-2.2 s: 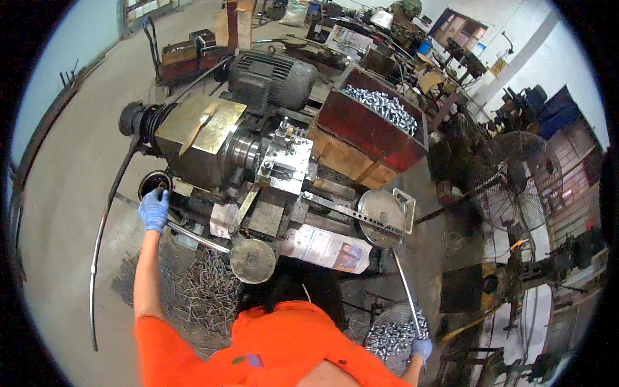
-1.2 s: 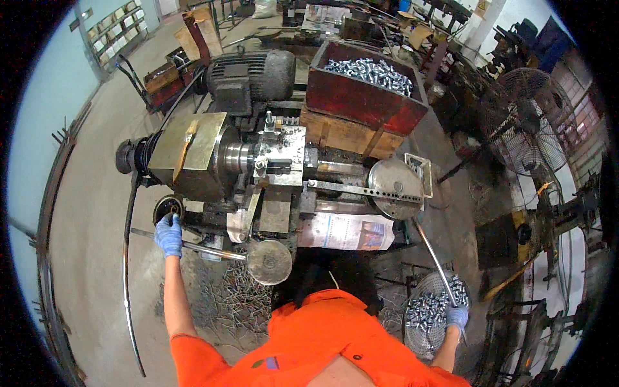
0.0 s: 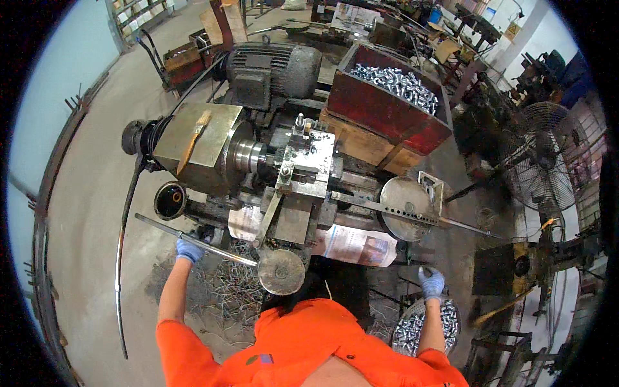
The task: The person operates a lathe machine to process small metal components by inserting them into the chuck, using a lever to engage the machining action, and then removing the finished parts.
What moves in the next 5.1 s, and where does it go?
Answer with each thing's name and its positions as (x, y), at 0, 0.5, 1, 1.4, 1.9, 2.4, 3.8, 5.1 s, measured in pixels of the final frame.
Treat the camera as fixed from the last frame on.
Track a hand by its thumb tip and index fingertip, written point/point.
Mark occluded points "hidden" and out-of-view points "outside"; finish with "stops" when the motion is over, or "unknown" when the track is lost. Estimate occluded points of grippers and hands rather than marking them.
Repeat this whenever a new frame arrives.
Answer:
long bent steel clamping lever: (123, 235) (123, 235) (126, 236) (143, 245) (145, 237) (140, 251) stops
small metal fitting: (268, 160) (268, 160) (268, 160) (265, 158) (269, 158) (364, 151) (450, 298) hidden
left hand: (207, 236)/(199, 233) (210, 244)/(207, 244) (129, 246)/(127, 241) (150, 271)/(144, 279) (156, 273)/(142, 269) (181, 169)/(161, 150) (179, 152)/(174, 138) (123, 241)/(120, 235)
right hand: (421, 269)/(430, 270) (428, 246)/(435, 246) (286, 175)/(297, 164) (253, 173)/(276, 164) (266, 159)/(288, 156) (355, 162)/(365, 142) (444, 293)/(446, 299) (353, 205)/(355, 193)

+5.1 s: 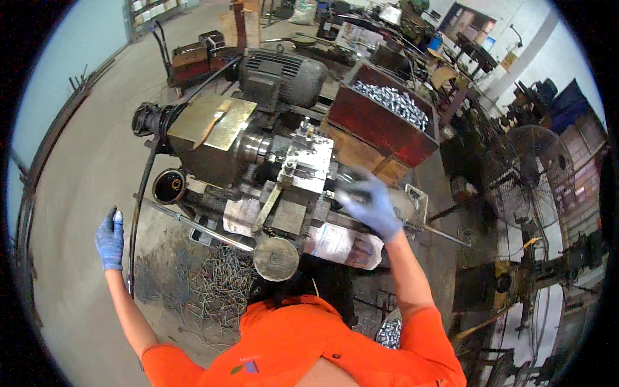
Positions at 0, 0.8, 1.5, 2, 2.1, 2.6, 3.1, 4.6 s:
long bent steel clamping lever: (135, 223) (135, 223) (118, 218) (109, 198) (116, 214) stops
steel feed lever with large disc: (448, 236) (448, 236) (448, 236) (448, 236) (448, 236) (441, 233) (448, 256) (427, 290)
small metal fitting: (346, 188) (270, 147) (261, 147) (272, 151) (272, 151) (272, 151) (272, 151) hidden
left hand: (118, 214)/(114, 209) (121, 262)/(116, 257) (115, 256)/(112, 253) (115, 220)/(115, 221) (157, 224)/(156, 226) (186, 230)/(181, 227) (164, 198)/(160, 195) (181, 186)/(176, 188)
right hand: (343, 197)/(345, 189) (258, 156)/(276, 150) (255, 150)/(266, 151) (274, 150)/(286, 146) (311, 157)/(319, 154) (430, 229)/(438, 227) (438, 253)/(447, 253) (435, 332)/(439, 336)

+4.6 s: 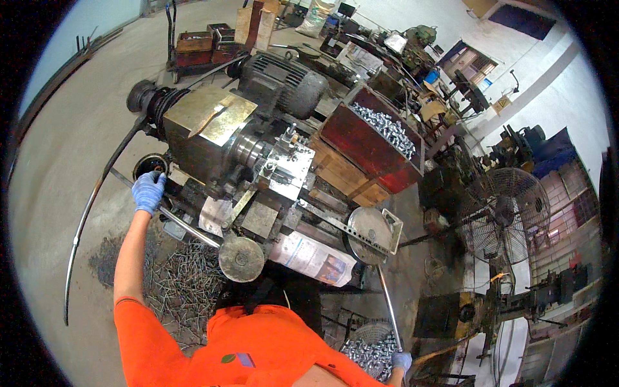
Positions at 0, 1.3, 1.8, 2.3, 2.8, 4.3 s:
steel feed lever with large disc: (391, 312) (388, 311) (388, 315) (383, 317) (383, 320) (418, 264)
left hand: (163, 173)/(157, 174) (162, 174)/(157, 174) (162, 173)/(157, 173) (159, 174)/(155, 173) (158, 174)/(154, 173) (176, 232)/(173, 234)
right hand: (397, 352)/(401, 356) (391, 355)/(397, 358) (392, 354)/(396, 358) (388, 359)/(393, 360) (386, 360)/(391, 362) (370, 281)/(374, 282)

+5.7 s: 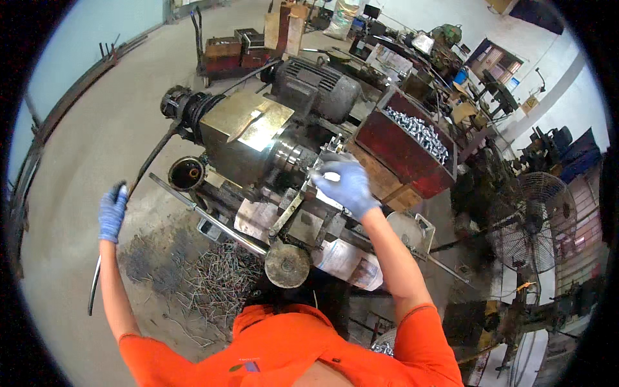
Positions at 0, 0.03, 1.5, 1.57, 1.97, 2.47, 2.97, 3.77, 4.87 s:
wooden-handled paintbrush: (249, 120) (249, 120) (249, 125) (248, 125) (229, 88) (270, 100) (300, 156) (257, 123) hidden
small metal fitting: (305, 164) (305, 163) (390, 254) (391, 255) (394, 263) (397, 280) (396, 287) (406, 299) hidden
left hand: (125, 191)/(126, 188) (118, 190)/(117, 188) (243, 146)/(239, 129) (244, 142)/(242, 128) (233, 92)/(225, 93) (278, 105)/(271, 105) (301, 162)/(300, 156) (254, 135)/(252, 126) (183, 134)/(180, 123)
right hand: (316, 176)/(323, 173) (304, 175)/(317, 172) (377, 248)/(381, 242) (380, 252)/(383, 248) (386, 259)/(388, 258) (387, 275)/(390, 274) (387, 283)/(390, 281) (398, 292)/(401, 292) (387, 350)/(395, 351)

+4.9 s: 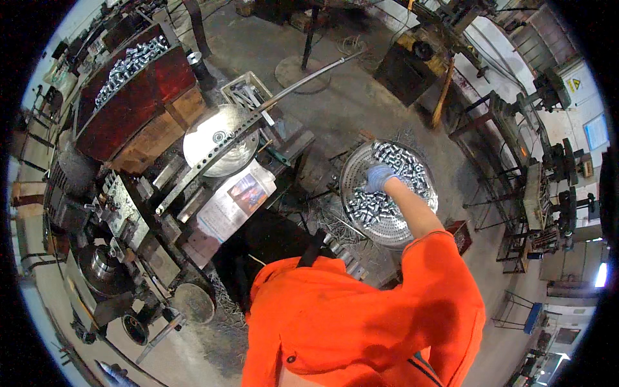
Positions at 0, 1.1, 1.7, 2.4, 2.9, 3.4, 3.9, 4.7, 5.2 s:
long bent steel clamping lever: (82, 360) (82, 360) outside (154, 382) (146, 382) outside stops
steel feed lever with large disc: (314, 75) (314, 75) (314, 75) (314, 75) (314, 75) (314, 75) (304, 83) (352, 127) (354, 128)
shiny lathe tool carriage: (124, 213) (124, 213) (124, 213) (124, 213) (124, 213) (124, 213) (153, 187) (135, 202) (135, 202)
small metal fitting: (367, 186) (173, 287) (111, 248) (112, 251) (110, 247) (112, 251) (112, 251) hidden hidden
left hand: (101, 363)/(96, 359) (165, 276)/(175, 272) (140, 382)/(146, 376) outside outside (189, 311)/(183, 313) (170, 338)/(169, 340) (137, 321)/(138, 324) (135, 324)/(136, 326)
right hand: (367, 189)/(374, 178) (184, 307)/(176, 291) (123, 269)/(125, 243) (118, 267)/(112, 246) (118, 269)/(122, 242) (139, 216)/(141, 202) (296, 94)/(296, 78) (404, 144)/(412, 146) (404, 150)/(413, 152)

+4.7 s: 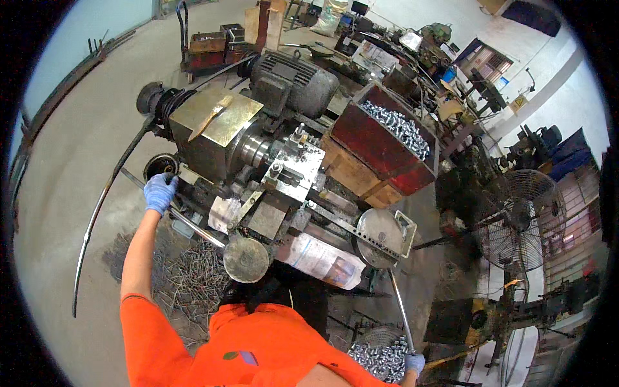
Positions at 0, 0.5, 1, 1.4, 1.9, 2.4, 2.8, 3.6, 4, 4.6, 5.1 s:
steel feed lever with large disc: (402, 313) (401, 314) (400, 314) (400, 314) (398, 317) (395, 320) (393, 322) (388, 325) (387, 323) (391, 325) (428, 267)
right hand: (412, 353)/(413, 359) (407, 356)/(409, 362) (404, 360)/(408, 363) (405, 360)/(407, 362) (402, 361)/(406, 365) (399, 360)/(403, 364) (397, 364)/(401, 365) (394, 366)/(396, 369) (392, 366)/(396, 369) (386, 325)/(399, 324) (419, 263)/(435, 260)

